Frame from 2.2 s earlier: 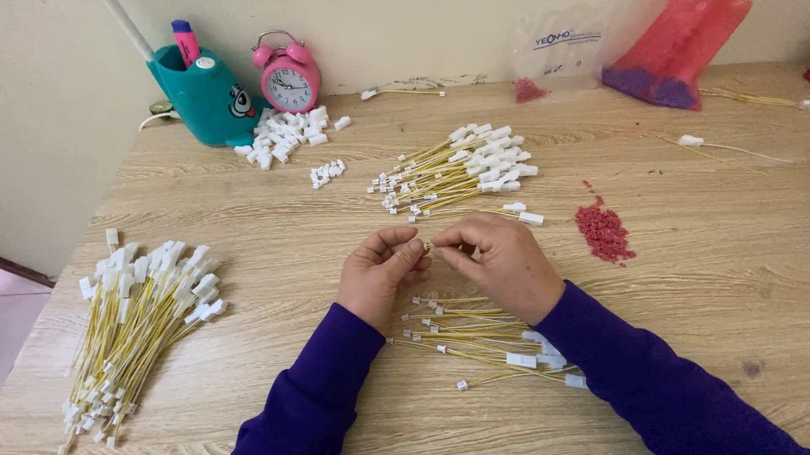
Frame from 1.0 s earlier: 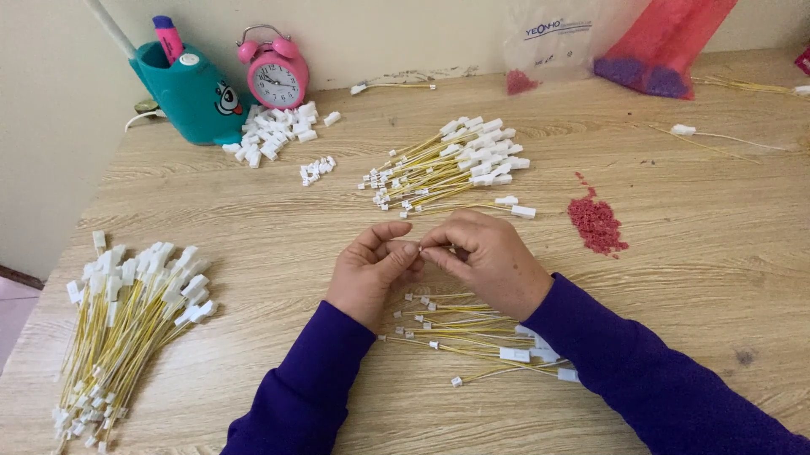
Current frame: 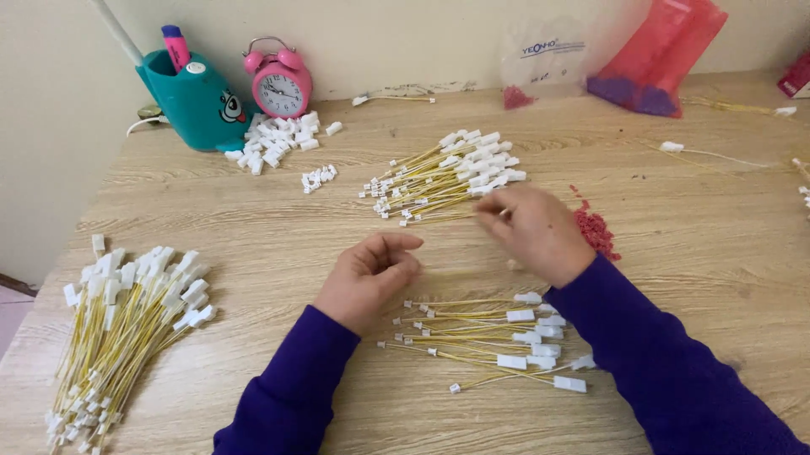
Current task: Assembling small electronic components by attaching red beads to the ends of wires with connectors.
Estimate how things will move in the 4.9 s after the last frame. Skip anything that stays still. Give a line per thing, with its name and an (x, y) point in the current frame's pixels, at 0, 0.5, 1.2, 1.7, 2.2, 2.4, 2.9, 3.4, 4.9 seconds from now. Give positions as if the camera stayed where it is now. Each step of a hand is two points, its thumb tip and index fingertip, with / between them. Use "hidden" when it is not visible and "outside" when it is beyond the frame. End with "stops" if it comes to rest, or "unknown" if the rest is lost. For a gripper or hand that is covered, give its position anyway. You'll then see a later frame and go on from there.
yellow wire with white connectors: (456, 216) (452, 215) (452, 235) (460, 236) (463, 245) (466, 245) (467, 248) (421, 250) (422, 254)
left hand: (418, 265)/(418, 244) (397, 252)/(391, 225) (395, 244)/(400, 232) (398, 250)/(403, 241) (400, 253)/(405, 246) (402, 255)/(407, 246) (408, 254)/(411, 246) stops
right hand: (478, 223)/(473, 215) (499, 215)/(497, 205) (487, 237)/(485, 235) (499, 231)/(497, 226) (615, 263)/(614, 260) (603, 270)/(609, 267) (581, 254)/(579, 251) (427, 262)/(421, 245) (426, 260)/(422, 248)

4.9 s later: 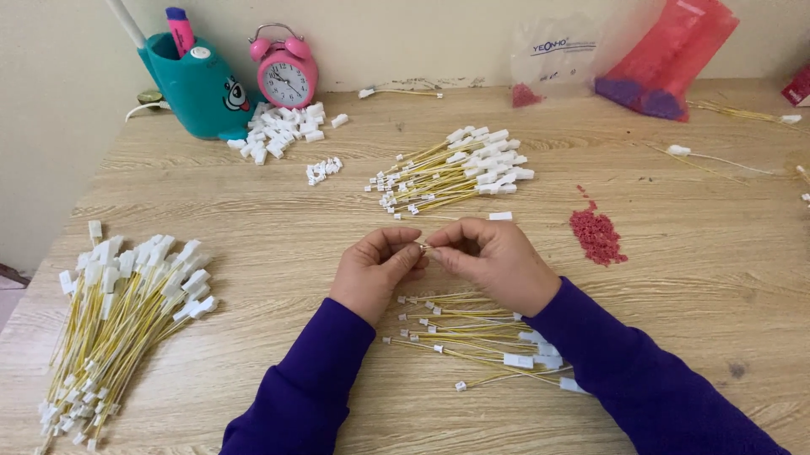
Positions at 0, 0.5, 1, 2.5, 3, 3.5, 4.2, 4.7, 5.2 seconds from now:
yellow wire with white connectors: (449, 216) (449, 216) (449, 216) (448, 219) (444, 229) (456, 248) stops
left hand: (418, 250)/(417, 236) (420, 252)/(415, 233) (420, 255)/(416, 234) (421, 269)/(426, 254) (397, 246)/(382, 221) (405, 249)/(407, 240) stops
right hand: (434, 255)/(429, 243) (429, 253)/(425, 248) (430, 257)/(430, 250) (473, 202)/(475, 193) (466, 234)/(479, 228) (563, 218)/(568, 216) (644, 275)/(622, 268) (637, 283)/(625, 274) (615, 273)/(618, 269)

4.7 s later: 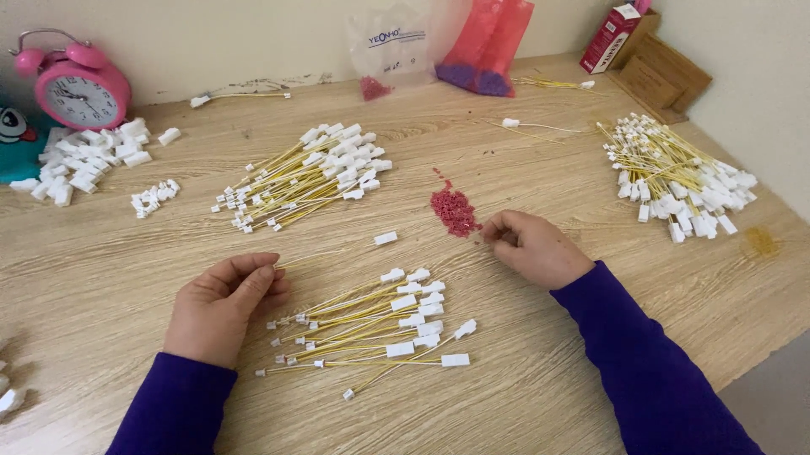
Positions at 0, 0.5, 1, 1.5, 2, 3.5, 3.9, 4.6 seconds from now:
yellow wire with white connectors: (332, 252) (334, 252) (336, 252) (290, 268) (289, 268) (291, 270) (295, 275) (341, 283)
left hand: (269, 271)/(274, 261) (274, 270)/(277, 259) (279, 271)/(283, 259) (282, 267)/(286, 256) (279, 266)/(271, 246) (279, 271)/(270, 246) (288, 277)/(281, 252) (290, 280)/(294, 267)
right hand: (496, 246)/(487, 240) (477, 241)/(479, 237) (430, 252)/(427, 247) (295, 271)/(292, 265) (287, 258)/(273, 256) (294, 271)/(284, 267) (294, 277)/(287, 272) (340, 207)/(341, 193)

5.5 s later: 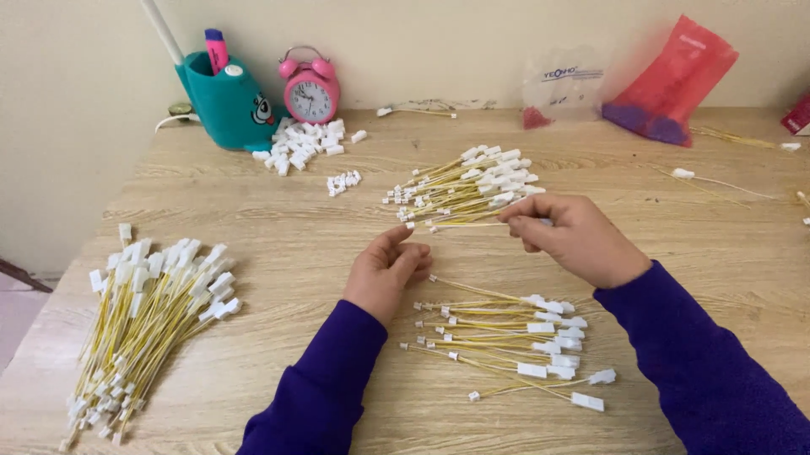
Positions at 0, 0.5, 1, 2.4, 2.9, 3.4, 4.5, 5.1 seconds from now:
yellow wire with white connectors: (483, 225) (486, 249) (475, 264) (478, 261) (479, 261) (439, 254) (440, 261) (444, 265)
left hand: (418, 254)/(413, 231) (423, 254)/(424, 241) (417, 256)/(415, 248) (416, 257)/(416, 249) (426, 257)/(426, 247) (425, 255)/(420, 238) (425, 261)/(420, 237) (431, 265)/(426, 234)
right hand: (514, 224)/(504, 217) (521, 253)/(514, 241) (512, 305)/(528, 253) (633, 311)/(633, 307) (536, 278)/(535, 268) (439, 250)/(438, 245) (437, 256)/(435, 253) (442, 265)/(437, 257)

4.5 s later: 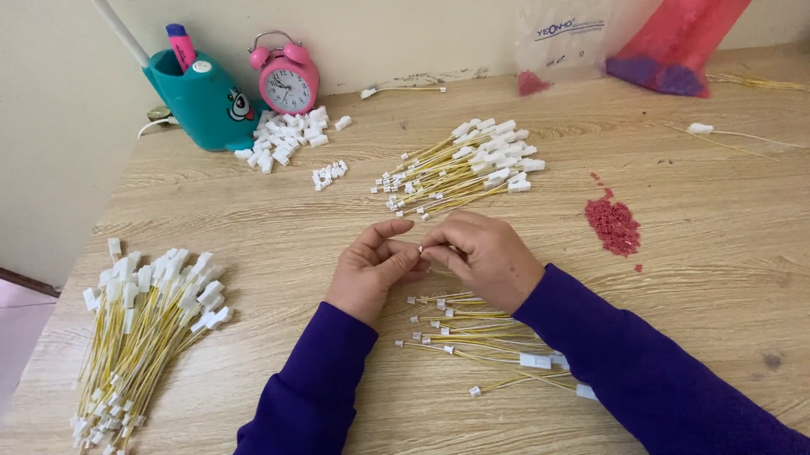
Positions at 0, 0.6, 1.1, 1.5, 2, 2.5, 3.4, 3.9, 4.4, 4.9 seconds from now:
yellow wire with white connectors: (429, 252) (434, 256) (477, 278) hidden hidden hidden hidden hidden hidden hidden
yellow wire with white connectors: hidden hidden hidden (451, 197) (445, 196) (459, 232) (467, 232) stops
left hand: (416, 251)/(410, 226) (423, 256)/(416, 223) (425, 263)/(429, 243) (421, 265)/(429, 249) (410, 245)/(405, 217) (416, 240)/(416, 228) (412, 246)/(413, 241) stops
right hand: (425, 247)/(423, 244) (433, 255)/(427, 247) (459, 245)/(451, 242) (475, 194)/(473, 189) (479, 176)/(480, 176) (477, 231)/(482, 224) (652, 260)/(648, 263) (667, 251)/(653, 243) (654, 265)/(631, 258) (637, 277)/(635, 270)

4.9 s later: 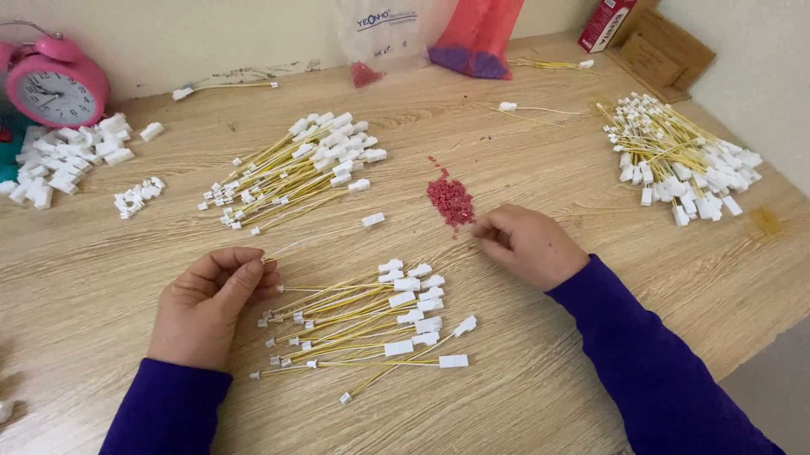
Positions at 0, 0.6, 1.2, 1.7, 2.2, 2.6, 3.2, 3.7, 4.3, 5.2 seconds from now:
yellow wire with white connectors: (320, 235) (325, 236) (286, 255) (284, 256) (283, 256) (297, 249) (281, 263) (282, 261) (279, 259) (282, 266)
left hand: (258, 266)/(259, 258) (264, 265)/(266, 255) (267, 261)/(271, 249) (267, 261)/(268, 248) (265, 262)/(259, 244) (266, 264)/(259, 244) stops
right hand: (479, 244)/(477, 238) (464, 240)/(469, 236) (292, 260)/(285, 261) (285, 263)/(281, 251) (276, 259)/(266, 257) (275, 264)/(277, 257) (270, 264)/(265, 260) stops

